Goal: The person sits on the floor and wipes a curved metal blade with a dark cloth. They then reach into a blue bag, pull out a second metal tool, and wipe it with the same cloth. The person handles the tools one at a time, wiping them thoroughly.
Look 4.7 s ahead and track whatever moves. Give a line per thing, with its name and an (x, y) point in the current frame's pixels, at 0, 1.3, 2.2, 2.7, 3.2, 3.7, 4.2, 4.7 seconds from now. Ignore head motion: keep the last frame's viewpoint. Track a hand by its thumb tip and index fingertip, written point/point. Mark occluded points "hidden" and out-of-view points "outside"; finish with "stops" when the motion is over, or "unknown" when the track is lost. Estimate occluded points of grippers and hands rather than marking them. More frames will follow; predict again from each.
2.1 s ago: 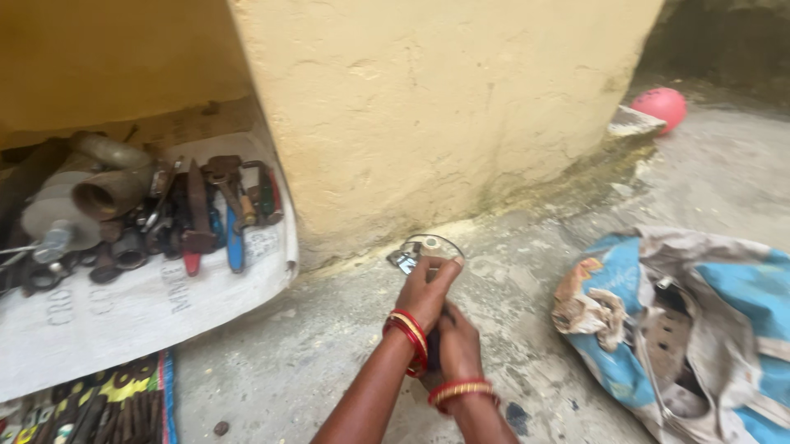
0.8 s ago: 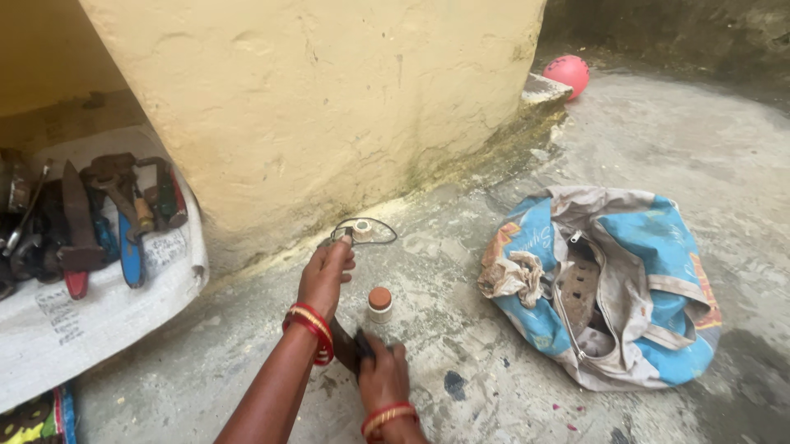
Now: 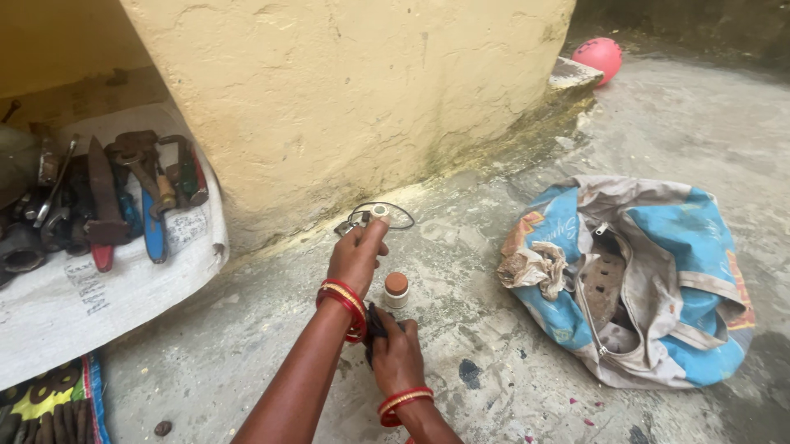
dark curved metal blade: (365, 313) (332, 331) (344, 332) (281, 281) (117, 230) outside outside outside
dark cloth: (375, 328) (334, 344) (399, 366) (399, 366) hidden hidden hidden hidden
left hand: (383, 221)/(381, 249) (311, 242)/(321, 273) (305, 232)/(321, 268) (226, 193)/(254, 207) (19, 127)/(62, 138) outside outside outside
right hand: (384, 342)/(381, 312) (368, 371)/(361, 326) (381, 363)/(377, 330) (326, 317)/(326, 297) (133, 260)/(144, 246) outside outside outside

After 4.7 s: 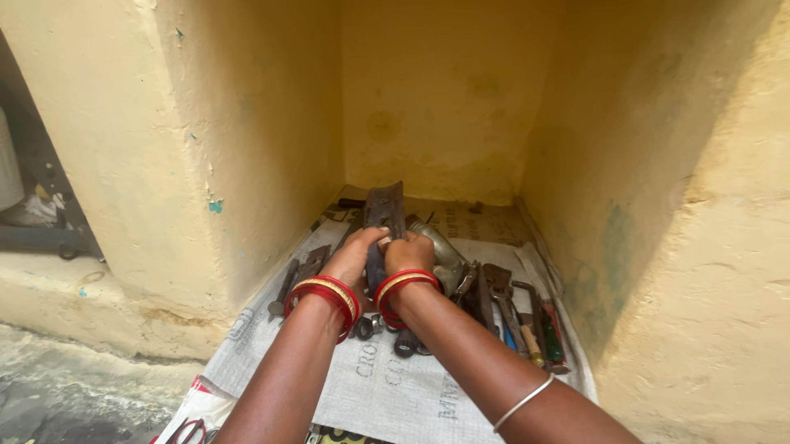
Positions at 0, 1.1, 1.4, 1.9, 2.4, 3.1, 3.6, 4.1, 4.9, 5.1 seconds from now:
dark curved metal blade: (383, 242) (363, 273) (363, 275) (362, 275) (354, 270) (360, 265) (359, 274) (405, 309) (596, 410) outside
left hand: (381, 227)/(392, 235) (329, 269)/(349, 277) (334, 282)/(361, 288) (319, 280)/(361, 291) (318, 273)/(360, 280) (326, 274)/(362, 291) (335, 251)/(359, 260) (392, 278)/(398, 287) (570, 342)/(565, 355) (603, 424)/(586, 433)
right hand: (385, 240)/(382, 237) (362, 271)/(360, 271) (364, 271)/(362, 272) (353, 289)/(353, 278) (342, 293)/(347, 284) (355, 282)/(358, 285) (370, 270)/(375, 273) (410, 324)/(406, 304) outside/(604, 433) outside

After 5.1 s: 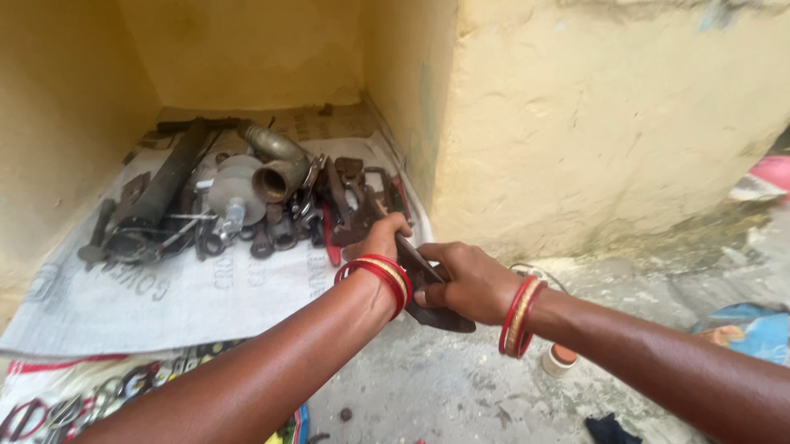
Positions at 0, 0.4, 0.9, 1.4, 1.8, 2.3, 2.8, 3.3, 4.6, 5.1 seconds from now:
dark curved metal blade: (415, 271) (376, 343) (370, 373) (362, 378) (364, 394) (363, 373) (372, 367) (375, 368) (428, 360) (435, 357)
left hand: (401, 227)/(394, 240) (377, 311)/(372, 324) (375, 354)/(373, 372) (367, 369)/(363, 382) (370, 383)/(365, 400) (369, 370)/(363, 380) (359, 314)/(355, 314) (352, 296)/(339, 281) (363, 307)/(341, 287) (383, 316)/(346, 296)
right hand: (419, 296)/(413, 271) (403, 386)/(396, 362) (408, 415)/(393, 390) (402, 419)/(384, 403) (398, 436)/(391, 424) (394, 417)/(388, 404) (400, 414)/(392, 400) (393, 410)/(392, 403) (444, 391)/(443, 366) (450, 383)/(446, 373)

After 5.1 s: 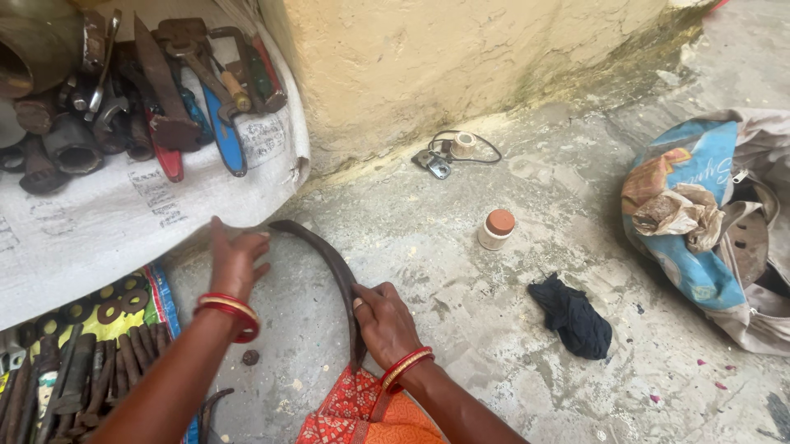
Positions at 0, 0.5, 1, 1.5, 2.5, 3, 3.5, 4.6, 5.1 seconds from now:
dark curved metal blade: (341, 274) (351, 289) stops
rusty metal blade with holes: (748, 244) (748, 244) (748, 244) (748, 244) (748, 244) (750, 235) (722, 243) (723, 250) (749, 239)
blue and grey zip bag: (718, 226) (718, 226) (718, 226) (718, 226) outside outside outside (789, 236) (769, 238)
left hand: (263, 237)/(212, 222) (301, 229)/(263, 219) (409, 219)/(396, 207) (533, 213)/(527, 214) (782, 261)/(741, 236) (776, 294)/(733, 273) (742, 282)/(725, 272) (741, 301)/(710, 302) (705, 330)/(686, 328)
right hand: (360, 303)/(358, 289) (366, 378)/(376, 380) (431, 436)/(430, 437) (558, 235)/(544, 236) outside/(786, 239) (763, 278)/(772, 259) (736, 263)/(755, 261) (749, 271)/(746, 268) (789, 243)/(776, 245)

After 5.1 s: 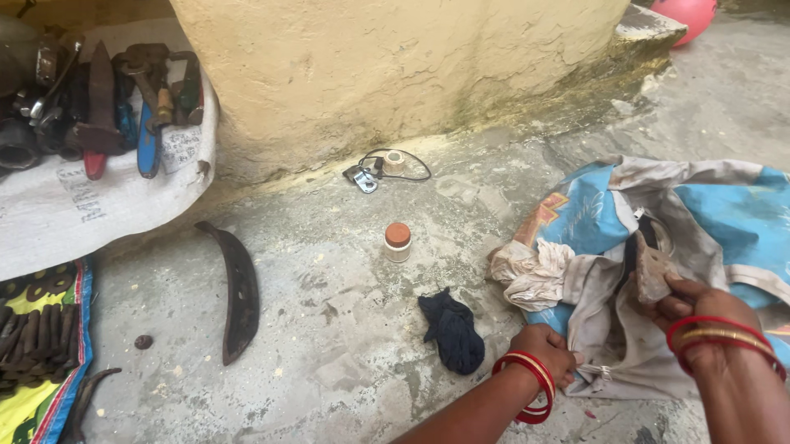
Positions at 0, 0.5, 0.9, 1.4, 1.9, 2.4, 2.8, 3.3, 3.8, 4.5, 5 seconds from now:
dark cloth: (453, 332) (453, 332) (453, 332) (453, 332) (447, 331) (442, 330) (417, 288) (344, 317) (332, 251) (325, 267) (347, 288)
rusty metal blade with holes: (653, 271) (629, 263) (541, 286) (477, 298) (399, 281) (359, 299) (349, 287) (330, 277) hidden hidden (352, 266)
blue and grey zip bag: (660, 271) (667, 277) (645, 307) (274, 408) stops
left hand: (584, 357)/(569, 354) (521, 249)/(558, 280) (520, 190)/(540, 235) (536, 247)/(540, 270) (396, 236)/(407, 228) (312, 209)/(356, 208) (269, 199)/(334, 206) (307, 211)/(309, 241) (342, 215)/(387, 210) (341, 224)/(385, 220) (324, 224)/(372, 219)
right hand: (675, 278)/(669, 280) (661, 269)/(639, 265) (557, 326)/(551, 308) (416, 363)/(468, 337) (413, 332)/(424, 310) (427, 373)/(434, 317) (408, 306)/(431, 260) (350, 331)/(350, 291) (346, 264)/(343, 227) (336, 272)/(339, 242) (352, 284)/(356, 258)

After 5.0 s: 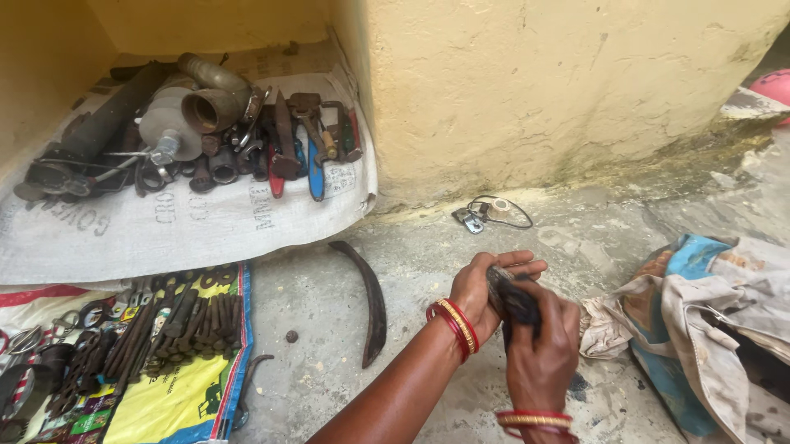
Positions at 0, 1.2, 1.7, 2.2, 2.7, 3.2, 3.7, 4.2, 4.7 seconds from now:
dark cloth: (518, 308) (516, 349) (507, 346) (498, 305) (527, 359) (527, 382) (525, 369) (498, 271) (501, 293)
rusty metal blade with holes: (501, 292) (490, 313) (485, 314) (481, 289) (498, 318) (493, 324) (495, 315) hidden hidden
left hand: (488, 255)/(531, 255) (467, 258)/(505, 258) (461, 257)/(489, 263) (473, 255)/(493, 262) (466, 253)/(486, 261) (450, 259)/(464, 264) (459, 251)/(475, 256) (487, 252)/(515, 263) (496, 258)/(541, 260)
right hand: (521, 306)/(525, 285) (515, 351)/(527, 331) (510, 357)/(520, 335) (504, 318)/(512, 299) (525, 352)/(543, 342) (526, 377)/(546, 368) (525, 368)/(543, 359) (505, 281)/(507, 258) (505, 309)/(508, 283)

